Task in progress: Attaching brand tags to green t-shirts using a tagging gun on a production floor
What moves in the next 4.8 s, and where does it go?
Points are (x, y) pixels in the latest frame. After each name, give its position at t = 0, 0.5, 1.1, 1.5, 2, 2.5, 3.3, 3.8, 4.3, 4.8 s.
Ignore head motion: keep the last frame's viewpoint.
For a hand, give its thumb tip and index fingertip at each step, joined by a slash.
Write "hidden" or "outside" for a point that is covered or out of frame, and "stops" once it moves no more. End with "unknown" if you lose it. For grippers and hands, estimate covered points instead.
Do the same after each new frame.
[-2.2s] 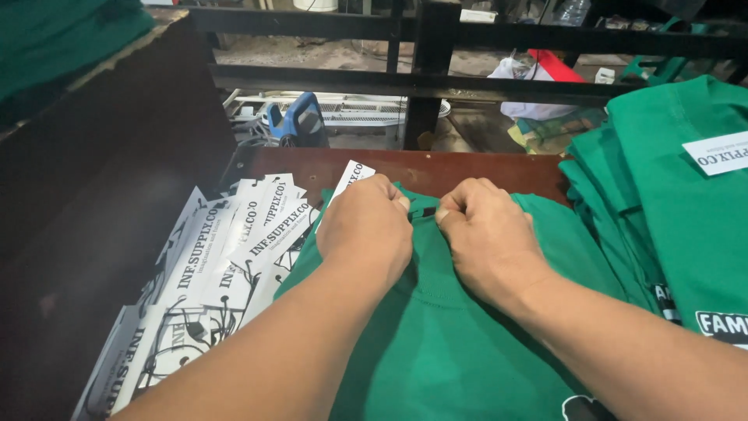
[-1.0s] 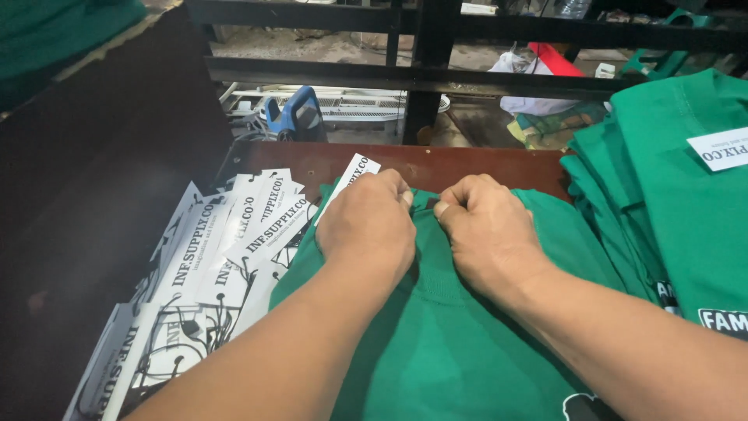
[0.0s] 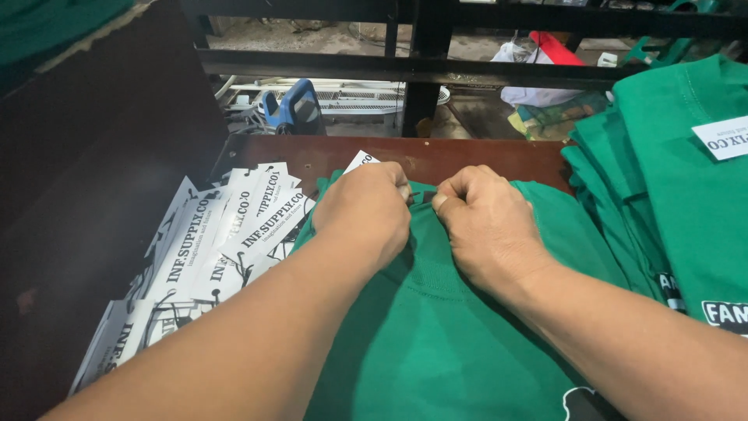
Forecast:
left hand: (384, 201)/(405, 195) (380, 205)/(411, 202) (385, 202)/(412, 202) (385, 199)/(411, 203) (387, 196)/(412, 207) (388, 198)/(410, 200) (400, 193)/(406, 195) (399, 198)/(410, 207) (399, 200)/(415, 214) (400, 205)/(411, 216)

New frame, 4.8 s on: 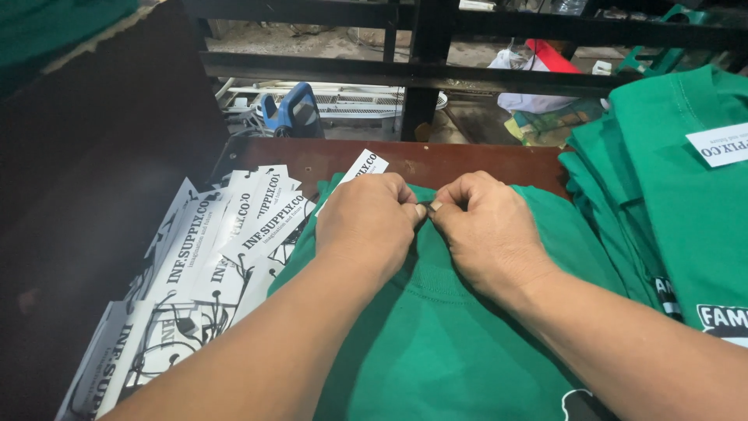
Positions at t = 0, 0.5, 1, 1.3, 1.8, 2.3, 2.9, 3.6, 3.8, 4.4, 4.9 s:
white brand hang tag with black string: (363, 165) (365, 161) (364, 160) (364, 159) (359, 159) (323, 185) (325, 175) hidden hidden hidden (324, 192)
green printed t-shirt: (442, 340) (439, 338) (438, 339) (437, 337) (438, 346) (447, 363) (442, 358) (434, 355) (438, 353) stops
left hand: (400, 208)/(411, 219) (402, 203)/(416, 211) (410, 204)/(423, 207) (404, 202)/(415, 209) (407, 193)/(412, 200) (390, 195)/(401, 201) (388, 186)/(403, 197) (397, 187)/(409, 187) (397, 189)/(418, 195) (434, 208)/(430, 206) (402, 197)/(404, 212)
right hand: (440, 210)/(440, 218) (436, 212)/(436, 210) (438, 198)/(432, 202) (433, 203)/(430, 202) (450, 228)/(449, 219) (454, 215)/(457, 218) (456, 213)/(449, 217) (421, 190)/(421, 197) (422, 198)/(424, 205) (426, 206)/(439, 211) (445, 230)/(454, 215)

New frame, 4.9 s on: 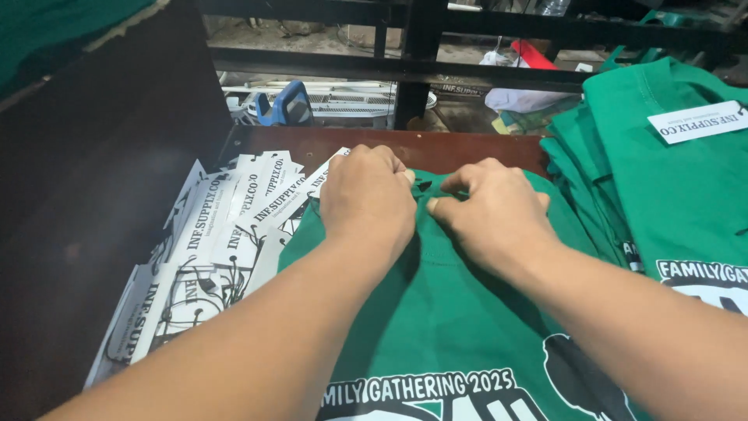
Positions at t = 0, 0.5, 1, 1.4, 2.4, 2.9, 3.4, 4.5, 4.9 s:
left hand: (399, 175)/(402, 189) (392, 173)/(401, 184) (392, 174)/(404, 185) (392, 177)/(406, 188) (393, 179)/(410, 191) (389, 188)/(404, 190) stops
right hand: (438, 206)/(446, 194) (438, 193)/(440, 200) stops

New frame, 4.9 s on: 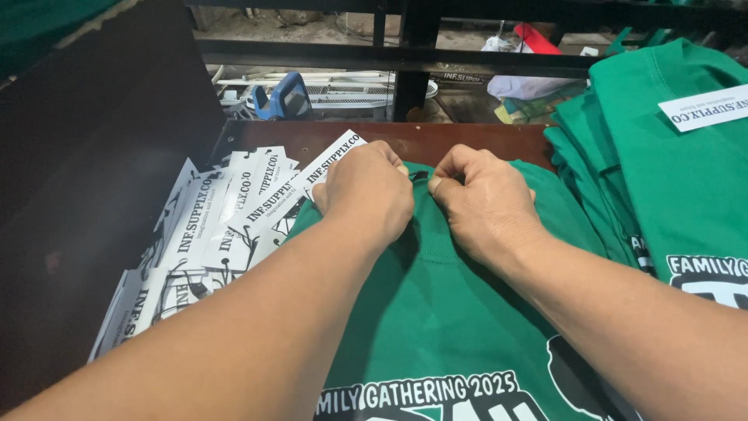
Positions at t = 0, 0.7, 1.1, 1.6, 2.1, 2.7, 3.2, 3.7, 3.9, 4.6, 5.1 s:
white brand hang tag with black string: (331, 158) (332, 159) (332, 159) (331, 158) (335, 156) (333, 158) (334, 160) (334, 161) (335, 161) (355, 139) (340, 155)
left hand: (389, 185)/(400, 186) (388, 184)/(400, 187) (387, 185)/(401, 188) (387, 183)/(400, 186) (389, 182)/(403, 187) (387, 178)/(397, 189) (393, 181)/(405, 189) (404, 175)/(414, 185) (408, 178)/(416, 188) (368, 188)/(392, 177) (391, 181)/(401, 185)

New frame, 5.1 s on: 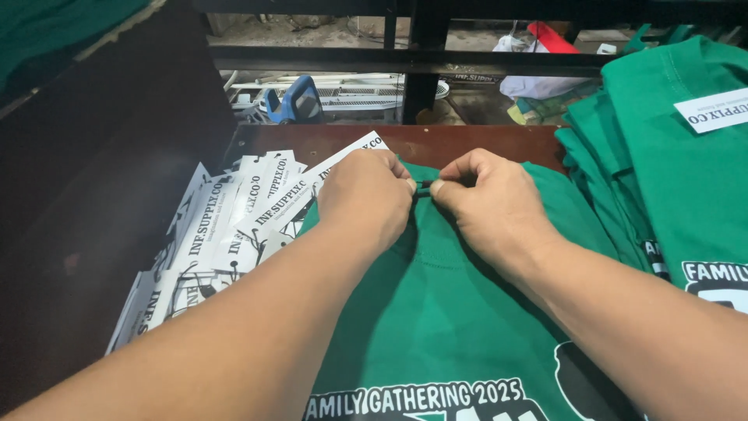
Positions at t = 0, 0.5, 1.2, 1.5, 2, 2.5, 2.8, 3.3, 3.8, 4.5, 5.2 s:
white brand hang tag with black string: (346, 158) (343, 159) (342, 162) (340, 162) (334, 163) (335, 160) (335, 162) (319, 172) stops
left hand: (397, 183)/(407, 187) (402, 175)/(411, 183) (411, 181)/(422, 187) (408, 174)/(425, 182) (397, 182)/(411, 188) (406, 175)/(415, 181) (413, 173)/(420, 181) (403, 171)/(410, 181) (409, 172)/(417, 180) (411, 168)/(420, 179) (408, 164)/(413, 173)

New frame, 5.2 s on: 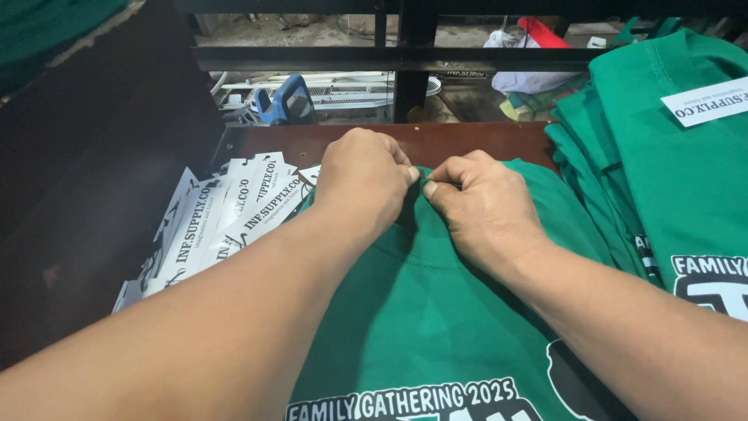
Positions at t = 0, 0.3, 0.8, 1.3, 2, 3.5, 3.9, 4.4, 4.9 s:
left hand: (398, 163)/(403, 173) (408, 164)/(413, 169) (403, 165)/(409, 178) (384, 151)/(392, 158) (394, 176)/(404, 183) (400, 180)/(398, 187) (381, 189)/(386, 194) (396, 178)/(400, 186) (396, 172)/(407, 185)

